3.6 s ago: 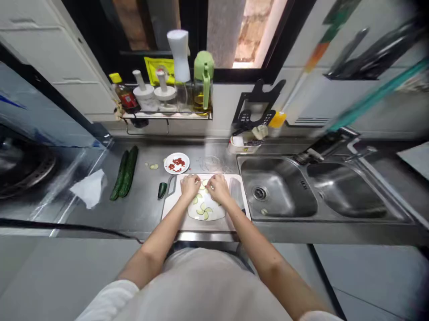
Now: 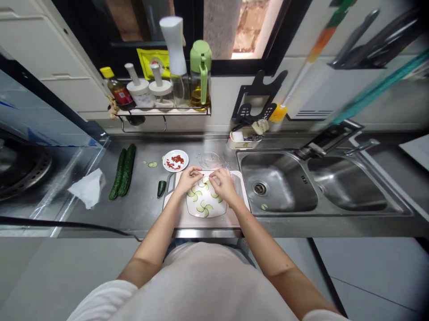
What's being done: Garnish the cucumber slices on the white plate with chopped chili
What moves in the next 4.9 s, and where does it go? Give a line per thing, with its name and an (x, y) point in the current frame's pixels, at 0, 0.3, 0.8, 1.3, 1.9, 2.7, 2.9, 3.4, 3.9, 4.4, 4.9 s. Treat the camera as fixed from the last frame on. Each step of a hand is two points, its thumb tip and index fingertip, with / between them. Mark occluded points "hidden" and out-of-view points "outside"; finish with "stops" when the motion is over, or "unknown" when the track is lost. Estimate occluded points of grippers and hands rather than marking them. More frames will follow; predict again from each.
small red chili piece: (202, 174) (207, 180) (210, 185) (214, 190) (218, 194) stops
left hand: (204, 175)/(201, 170) (209, 181)/(207, 175) (211, 186)/(211, 180) (212, 191)/(213, 188) (215, 194)/(216, 191) (215, 193)/(217, 191) (215, 193)/(217, 191) (213, 190)/(215, 188) (172, 170)/(173, 169) (170, 166)/(172, 165) (176, 163)/(176, 164)
right hand: (211, 177)/(209, 179) (210, 181)/(208, 180) (214, 184)/(213, 187) (222, 192)/(221, 194) (221, 194)/(220, 195) (222, 193)/(221, 194) (221, 193)/(221, 194) (222, 190)/(221, 191) (224, 193)/(222, 194) stops

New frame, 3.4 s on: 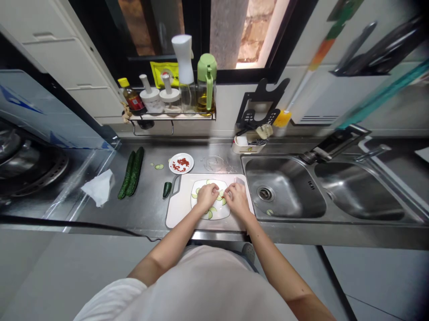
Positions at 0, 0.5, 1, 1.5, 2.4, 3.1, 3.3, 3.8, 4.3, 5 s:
small red chili piece: hidden hidden hidden (182, 167) (204, 183) (208, 188) (208, 188) (212, 202) (212, 202) (208, 209)
left hand: (217, 192)/(218, 190) (177, 172)/(178, 171) (176, 168)/(178, 167) (182, 165)/(181, 166) (205, 182)/(204, 182) (210, 188)/(208, 187) (209, 189)/(207, 188) (202, 197)/(201, 196) (201, 200)/(202, 198) (203, 207)/(204, 205)
right hand: (226, 192)/(225, 194) (228, 195)/(226, 197) (229, 196)/(227, 198) (228, 196)/(226, 198) (213, 187)/(211, 187) (211, 187)/(209, 189) (212, 189)/(210, 191) (217, 200)/(216, 202) (213, 200)/(213, 202) (209, 208)/(209, 210)

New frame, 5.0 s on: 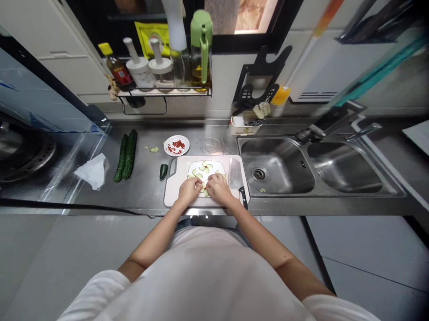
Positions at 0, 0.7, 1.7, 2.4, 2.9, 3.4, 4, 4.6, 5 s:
small red chili piece: hidden hidden hidden hidden hidden hidden (173, 148) (189, 158) (196, 164)
left hand: (201, 186)/(202, 184) (202, 187)/(202, 186) (204, 186)/(204, 186) (181, 160)/(181, 159) (170, 149)/(171, 147) (171, 148)/(173, 148) (174, 148)/(174, 148) (189, 154)/(187, 154) (198, 165)/(193, 162)
right hand: (207, 187)/(207, 189) (207, 188)/(207, 189) (210, 185)/(208, 186) (213, 184)/(211, 186) (216, 183)/(214, 186) (218, 182)/(217, 185) (216, 181)/(215, 184) (214, 180)/(212, 183) (208, 171)/(206, 172)

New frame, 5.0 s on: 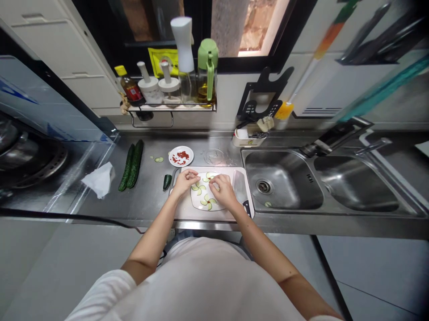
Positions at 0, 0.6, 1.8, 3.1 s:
small red chili piece: (199, 177) (202, 183) (197, 186) (199, 187)
left hand: (201, 178)/(197, 174) (204, 184)/(201, 179) (194, 186)/(193, 185) (196, 186)/(194, 183)
right hand: (211, 184)/(209, 185) (205, 183)/(203, 183) (200, 186)/(200, 188) (201, 184)/(201, 185)

